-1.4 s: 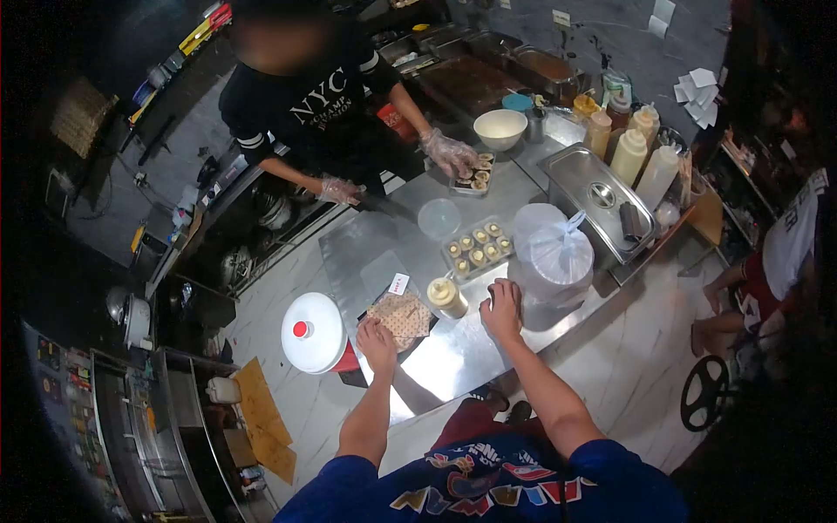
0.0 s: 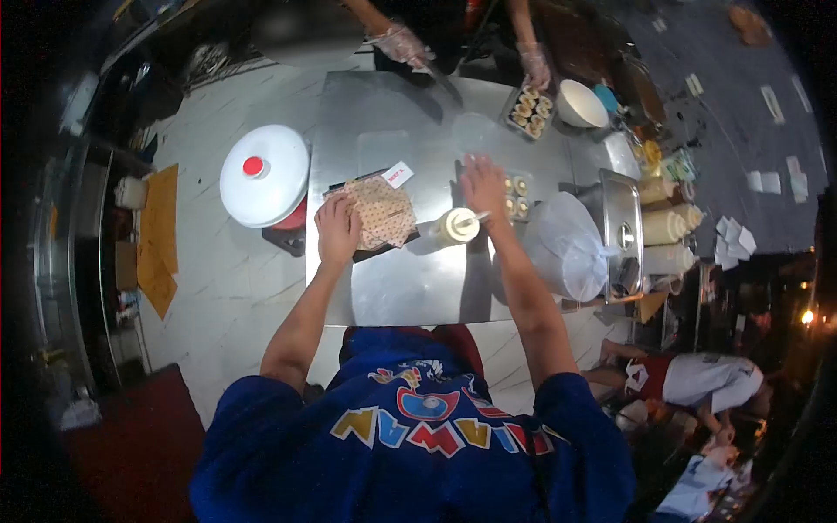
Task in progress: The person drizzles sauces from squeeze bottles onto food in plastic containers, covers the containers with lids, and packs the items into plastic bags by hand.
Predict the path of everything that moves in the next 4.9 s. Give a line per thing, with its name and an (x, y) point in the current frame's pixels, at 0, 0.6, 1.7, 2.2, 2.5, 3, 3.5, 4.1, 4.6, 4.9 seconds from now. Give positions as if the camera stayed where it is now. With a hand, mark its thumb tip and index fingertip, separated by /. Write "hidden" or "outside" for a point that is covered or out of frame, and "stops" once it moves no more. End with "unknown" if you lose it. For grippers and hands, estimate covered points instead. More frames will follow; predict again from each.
left hand: (355, 213)/(351, 200) (354, 210)/(349, 198) (385, 159)/(381, 154) (395, 187)/(387, 172) (397, 189)/(385, 171) (392, 187)/(385, 168) (391, 187)/(386, 168) (397, 185)/(388, 161) (404, 190)/(392, 164) (388, 165)/(383, 153)

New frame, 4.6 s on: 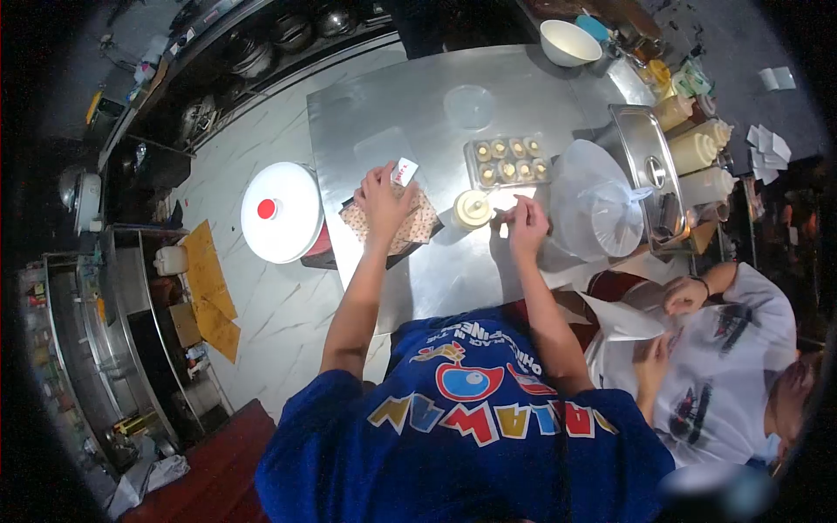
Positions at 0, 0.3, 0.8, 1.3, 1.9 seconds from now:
small white label with red print: (404, 171) (392, 162) (393, 163) (335, 146) (409, 145)
clear rectangular plastic lid: (382, 150) (382, 150) (382, 150) (361, 136) (442, 146)
left hand: (412, 187)/(392, 166) (389, 167)/(381, 157) (395, 170)/(388, 161) (351, 147)/(353, 142) (421, 159)/(422, 143)
right hand: (519, 201)/(513, 196) (510, 222)/(504, 218) (509, 222)/(503, 219) (522, 220)/(515, 216) (489, 161)/(487, 136)

